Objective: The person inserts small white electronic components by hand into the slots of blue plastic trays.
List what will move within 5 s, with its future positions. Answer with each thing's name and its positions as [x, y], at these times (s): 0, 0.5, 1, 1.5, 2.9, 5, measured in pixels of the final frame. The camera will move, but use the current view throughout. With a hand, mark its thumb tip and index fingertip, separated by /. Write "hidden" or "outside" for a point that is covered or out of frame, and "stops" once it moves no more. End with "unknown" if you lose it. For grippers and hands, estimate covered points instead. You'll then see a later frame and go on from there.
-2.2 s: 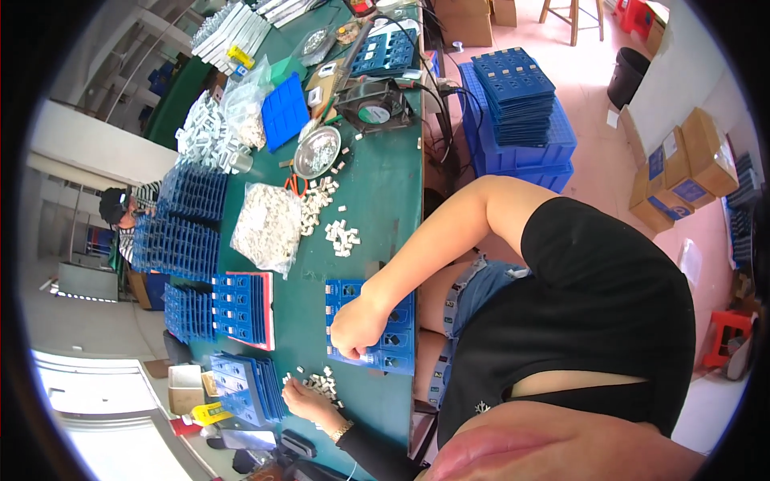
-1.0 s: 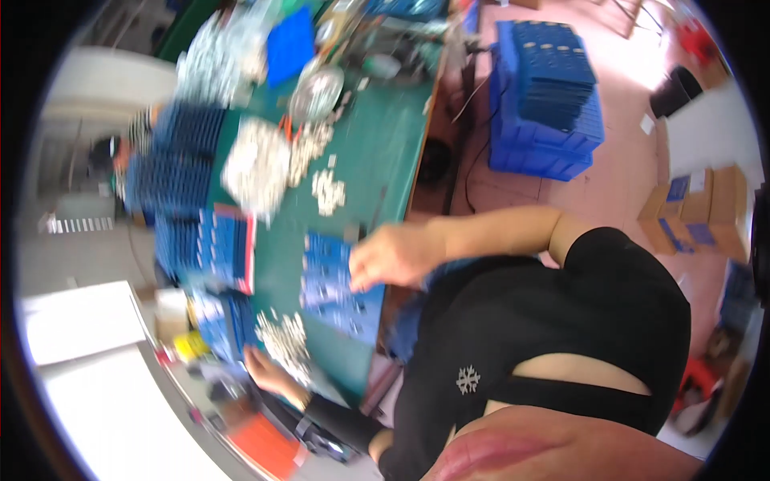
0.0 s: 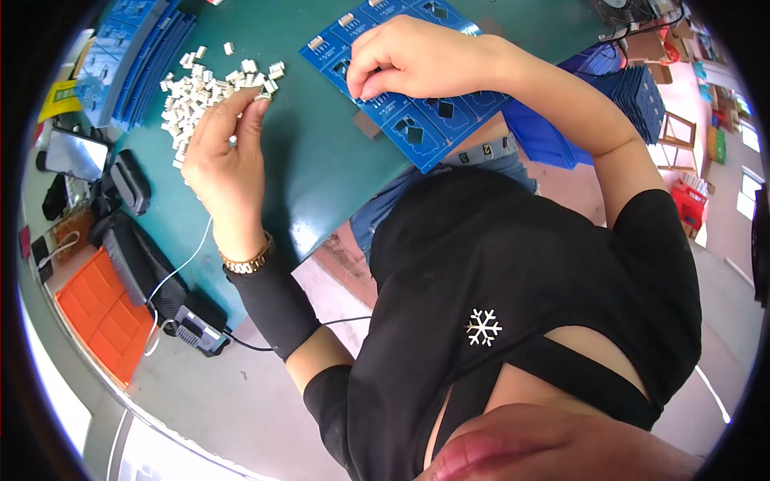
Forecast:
small white connector: [361, 101] [355, 101] [345, 99] [345, 101] [315, 97] [315, 97]
small white connector: hidden [264, 101] [263, 99] [237, 101] [371, 55] [370, 73]
left hand: [259, 98]/[249, 92] [269, 103]/[259, 96] [265, 101]/[257, 93] [242, 103]/[235, 90] [369, 55]/[369, 46] [373, 73]/[369, 66]
right hand: [364, 90]/[360, 93] [364, 92]/[359, 93] [361, 91]/[359, 88] [362, 90]/[361, 89] outside [439, 33]/[428, 24]

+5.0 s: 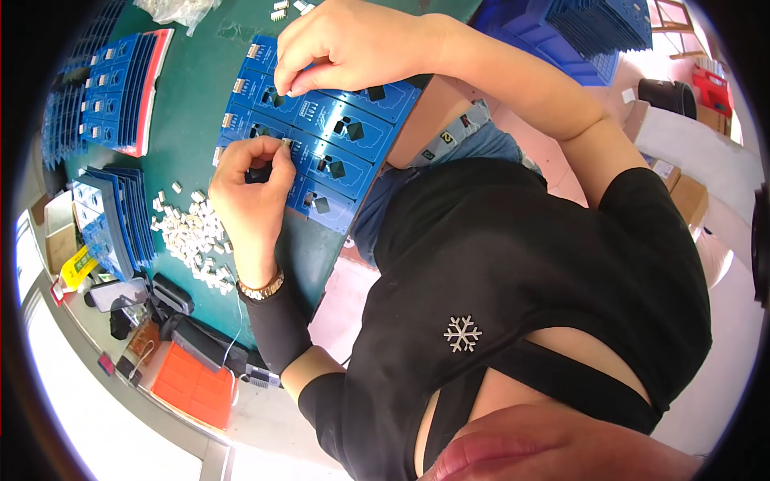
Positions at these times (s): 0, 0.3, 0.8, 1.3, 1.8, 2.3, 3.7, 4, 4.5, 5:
blue circuit board panel: [315, 130] [315, 130] [315, 130] [315, 130] [315, 130] [315, 130] [315, 130] [279, 126] [132, 67] [100, 77]
small white connector: [262, 179] [262, 179] [262, 179] [262, 179] [262, 179] [262, 179] [262, 179] [261, 170] [114, 116] hidden
small white connector: [286, 142] [289, 142] [290, 141] [293, 142] [269, 145] [269, 145] [269, 145] [268, 138] [116, 77] hidden
small white connector: [289, 94] [287, 107] [298, 111] [300, 115] [275, 115] [281, 107] [281, 107] [277, 103] [128, 34] hidden
small white connector: hidden hidden hidden hidden hidden hidden [293, 71] [290, 64] outside hidden
left hand: [284, 149]/[276, 145] [285, 150]/[280, 147] [285, 156]/[286, 154] [282, 156]/[284, 145] [179, 181]/[172, 184] [196, 149]/[192, 143] [191, 157]/[185, 152] [189, 152]/[185, 145] [194, 155]/[191, 152] [195, 152]/[191, 148]
right hand: [299, 91]/[287, 87] [293, 104]/[279, 101] [297, 106]/[294, 107] [318, 101]/[313, 105] [283, 108]/[278, 108] [280, 36]/[277, 35] [373, 58]/[361, 57] [367, 72]/[360, 73] outside [130, 18]/[134, 23]

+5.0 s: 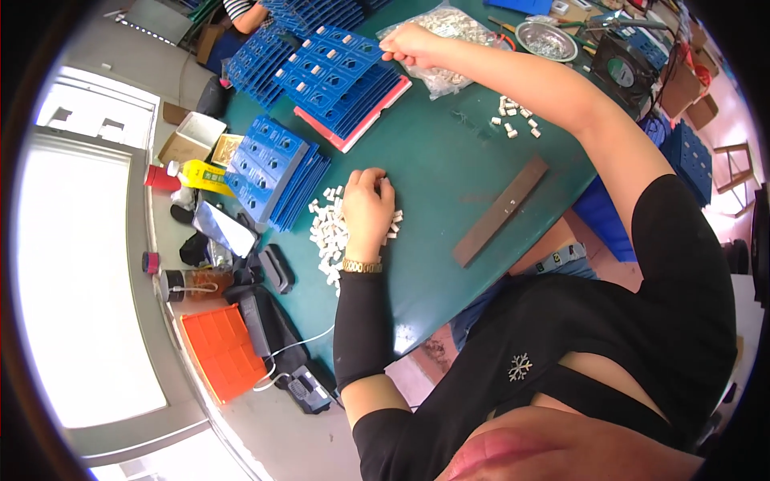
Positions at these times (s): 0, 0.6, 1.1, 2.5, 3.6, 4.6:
blue circuit board panel: [331, 66] [337, 77] stops
blue circuit board panel: [265, 166] [265, 166] [265, 166] [457, 158] [476, 181] [478, 183]
left hand: [383, 180]/[381, 175] [385, 178]/[383, 175] [385, 180]/[383, 175] [364, 182]/[361, 171] [283, 97]/[296, 80] [282, 102]/[295, 81]
right hand: [378, 45]/[378, 51] [379, 52]/[381, 60] [385, 57]/[388, 60] [521, 174]/[499, 167] [537, 218]/[525, 215] [537, 222]/[527, 217]

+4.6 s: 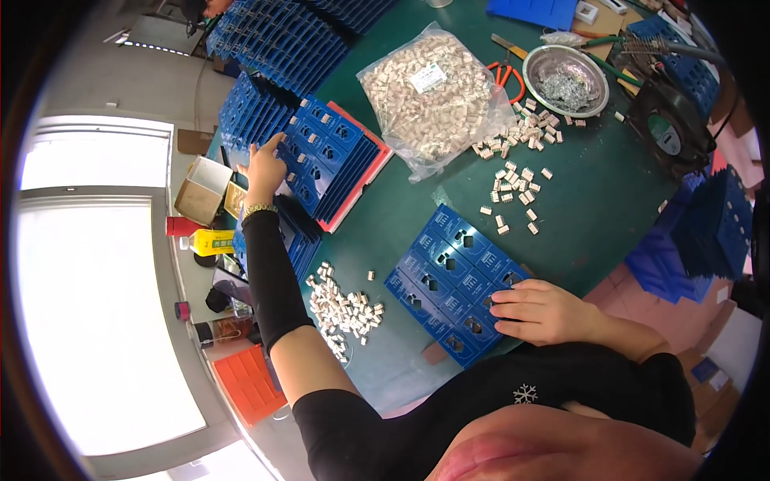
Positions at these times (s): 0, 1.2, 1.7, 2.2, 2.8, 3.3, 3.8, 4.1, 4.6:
blue circuit board panel: [457, 284] [454, 294] [455, 298] [459, 321] stops
small white connector: hidden hidden hidden hidden [416, 242] [412, 254] [413, 259] stops
small white connector: hidden hidden hidden hidden [381, 266] [392, 273] [387, 268] [396, 271] [398, 275]
left hand: [273, 163]/[283, 135] [273, 155]/[271, 126] [373, 265]/[365, 253] [368, 273]/[363, 272] [381, 264]/[379, 260] [391, 272]/[390, 269] [386, 268]/[384, 262] [394, 271]/[392, 265] [396, 274]/[395, 270]
right hand: [517, 327]/[504, 326] [515, 330]/[501, 327] [515, 330]/[502, 327] [493, 198]/[477, 192] [423, 231]/[416, 226] [418, 248]/[418, 244] [420, 253]/[419, 251] stops

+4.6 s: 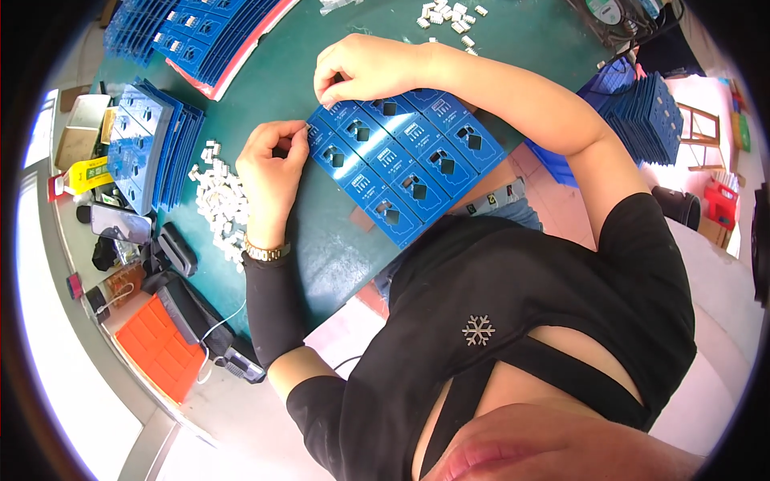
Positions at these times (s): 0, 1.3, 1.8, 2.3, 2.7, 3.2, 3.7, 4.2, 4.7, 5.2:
small white connector: hidden hidden hidden hidden [365, 28] [348, 78] stops
left hand: [301, 130]/[300, 125] [298, 131]/[294, 125] [301, 139]/[301, 132] [286, 157]/[300, 129] [213, 145]/[209, 142] [217, 146]/[214, 149] stops
right hand: [328, 102]/[325, 99] [327, 90]/[323, 89] [335, 92]/[327, 87] [437, 25]/[429, 20] [369, 32]/[360, 27] [348, 75]/[343, 75] [355, 77]/[344, 81] [353, 75]/[344, 76] stops

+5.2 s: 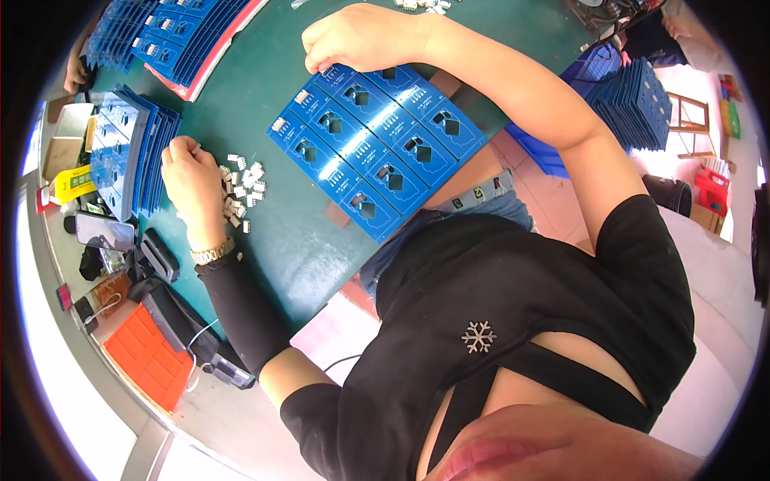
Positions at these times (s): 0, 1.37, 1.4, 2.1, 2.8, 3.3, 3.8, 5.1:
small white connector: hidden hidden hidden hidden [301, 151] [321, 165] [320, 166] [323, 173]
left hand: [194, 148]/[193, 146] [193, 149]/[192, 143] [193, 149]/[192, 143] [168, 156]/[165, 157] [299, 163]/[295, 153] [322, 174]/[316, 166] [320, 171]/[316, 167] [259, 178]/[262, 156]
right hand: [325, 67]/[321, 67] [324, 71]/[320, 71] [325, 71]/[320, 71] outside [394, 6]/outside [366, 11]/[359, 9] [369, 15]/[361, 14] [347, 43]/[342, 44]

